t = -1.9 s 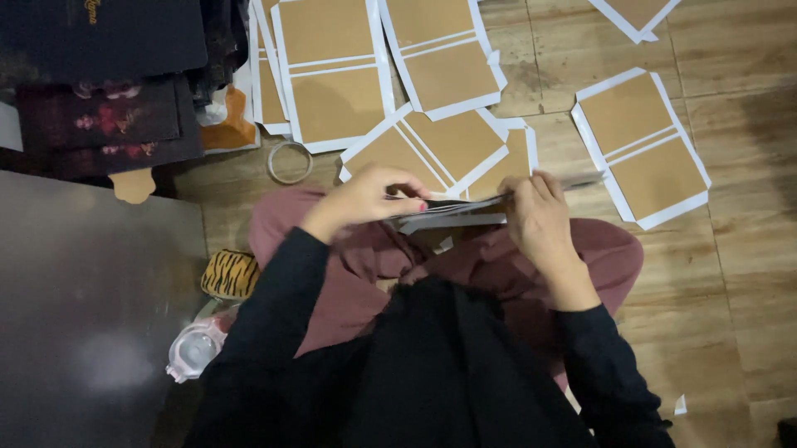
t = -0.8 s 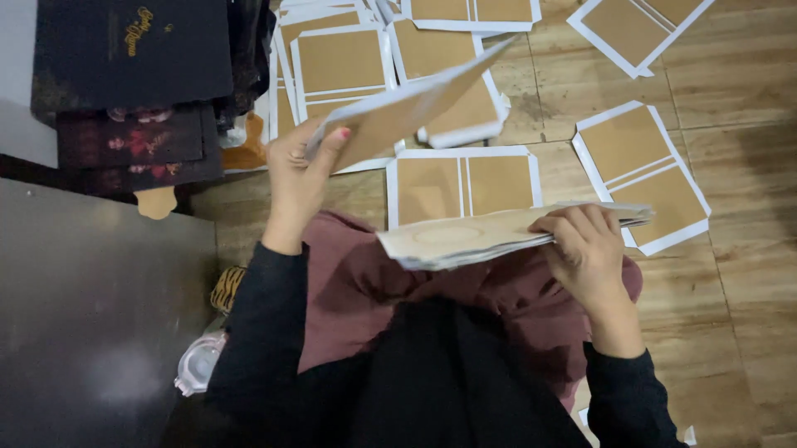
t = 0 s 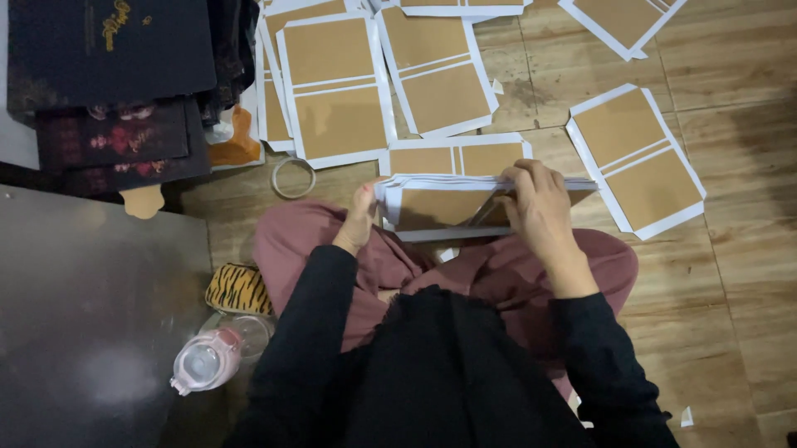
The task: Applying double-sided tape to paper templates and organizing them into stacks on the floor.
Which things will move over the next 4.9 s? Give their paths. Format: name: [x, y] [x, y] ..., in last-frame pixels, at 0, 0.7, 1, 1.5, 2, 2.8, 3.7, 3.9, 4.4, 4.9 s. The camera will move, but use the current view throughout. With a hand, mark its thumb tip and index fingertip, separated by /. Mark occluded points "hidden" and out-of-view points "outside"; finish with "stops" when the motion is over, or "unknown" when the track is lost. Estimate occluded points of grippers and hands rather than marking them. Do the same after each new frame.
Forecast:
stack of brown and white templates: [479, 203] [484, 210] [486, 203] [477, 177] [455, 189] [466, 160] [466, 160] [466, 160] hidden hidden
thin stack of brown and white templates: [435, 67] [435, 67] [435, 67] [435, 67] [435, 67] [435, 67] [453, 40] [458, 78] [455, 220] [451, 209]
left hand: [374, 186]/[386, 181] [416, 221]/[406, 201] [403, 219]/[391, 202] [400, 203]/[389, 195] [398, 202]/[376, 194] [417, 101]/[396, 104] [404, 44]/[406, 44] [419, 56]/[420, 46] [461, 141]/[472, 118] [387, 204]/[363, 198]
right hand: [500, 198]/[507, 173] [556, 221]/[594, 179] [555, 213]/[588, 184] [551, 167]/[587, 140] [521, 186]/[537, 186] [505, 187]/[530, 189] [508, 169]/[530, 165] [537, 143]/[532, 146] [530, 198]/[531, 191] [516, 194]/[534, 192]

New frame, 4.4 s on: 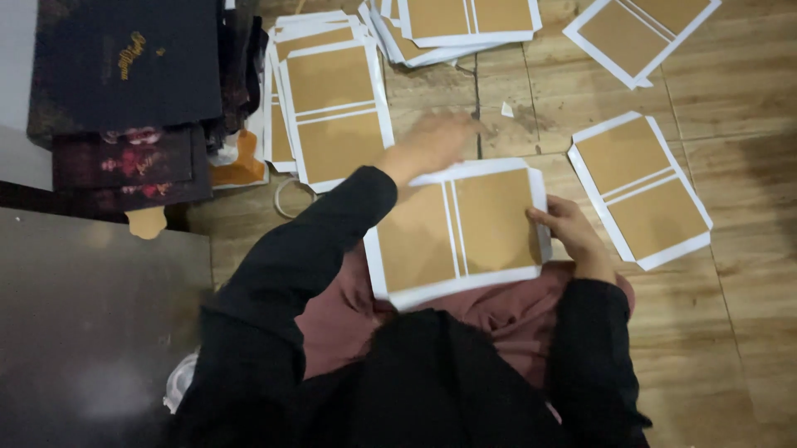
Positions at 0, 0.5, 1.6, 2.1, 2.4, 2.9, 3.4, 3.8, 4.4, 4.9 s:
loose pile of brown and white templates: [334, 112] [334, 112] [307, 95] [307, 103] stops
bundle of brown and white templates: [417, 47] [417, 47] [417, 47] [417, 47] [416, 61] [428, 44] [435, 72] [461, 151] [425, 249] [421, 228]
left hand: [463, 155]/[475, 132] [389, 212]/[365, 204] [315, 154]/[315, 160] [393, 90]/[389, 100] [404, 62]/[400, 84] [405, 39]/[396, 51] [396, 102]/[389, 121] [390, 207]/[395, 203] [376, 284]/[364, 270] [363, 233]/[357, 216]
right hand: [534, 213]/[535, 205] [520, 207]/[540, 204] [506, 210]/[532, 209] [502, 196]/[527, 188] [502, 196]/[527, 187] [503, 196]/[526, 186] [520, 172]/[523, 182] [544, 182]/[529, 180] [507, 226]/[503, 229] [490, 232]/[501, 212]

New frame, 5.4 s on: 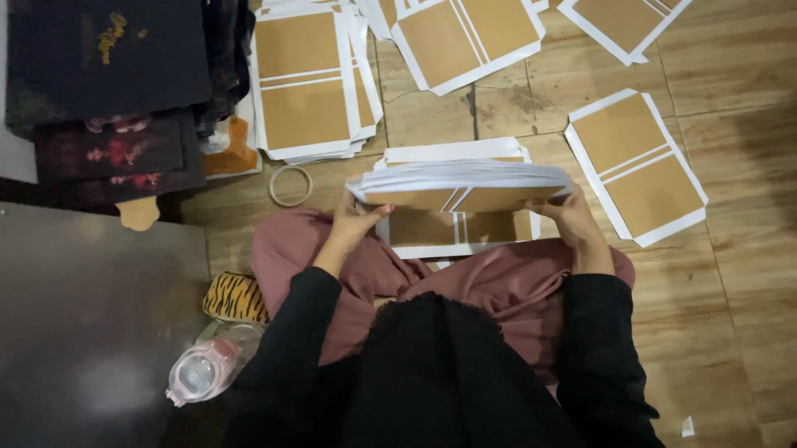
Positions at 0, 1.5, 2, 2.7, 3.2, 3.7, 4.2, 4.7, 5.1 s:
bundle of brown and white templates: [458, 189] [450, 202] [457, 203] [472, 206] stops
uneven bundle of brown and white templates: [468, 35] [468, 35] [468, 35] [468, 35] [458, 31] [452, 22] [442, 3] outside outside
left hand: [395, 210]/[367, 178] [387, 219]/[361, 202] [413, 204]/[378, 202] [383, 143]/[380, 126] [380, 146]/[380, 133] stops
right hand: [529, 211]/[536, 182] [532, 203]/[541, 195] [515, 190]/[534, 205] [490, 91]/[495, 98] [476, 61]/[477, 74] [466, 50]/[465, 73] [449, 28]/[452, 53] [435, 13]/[435, 30] [427, 16]/[429, 27]

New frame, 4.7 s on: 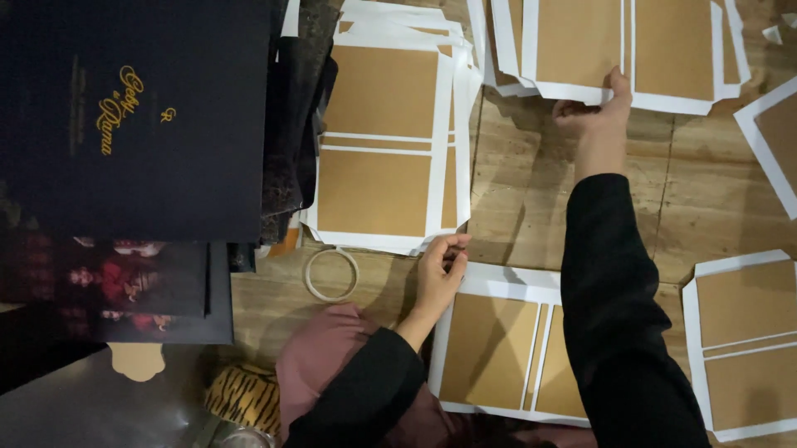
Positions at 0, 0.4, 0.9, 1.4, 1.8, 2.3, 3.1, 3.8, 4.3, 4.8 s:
uneven bundle of brown and white templates: [625, 44] [622, 43] [643, 52] [515, 247] [476, 279] [425, 316] [488, 352] [571, 330] [619, 362] [566, 327]
left hand: [463, 258]/[467, 240] [463, 258]/[467, 240] [463, 256]/[471, 241] [452, 306]/[428, 278] [400, 406]/[379, 354] [334, 419]/[316, 363] outside/[370, 442] [489, 418]/[484, 402] outside [493, 427]/[474, 384]
right hand: [616, 71]/[597, 82] [599, 66]/[591, 73] [631, 102]/[631, 100] [511, 320]/[519, 319] [562, 356]/[560, 343] [619, 391]/[628, 384] outside/[642, 441] outside outside [662, 444]/[737, 429]

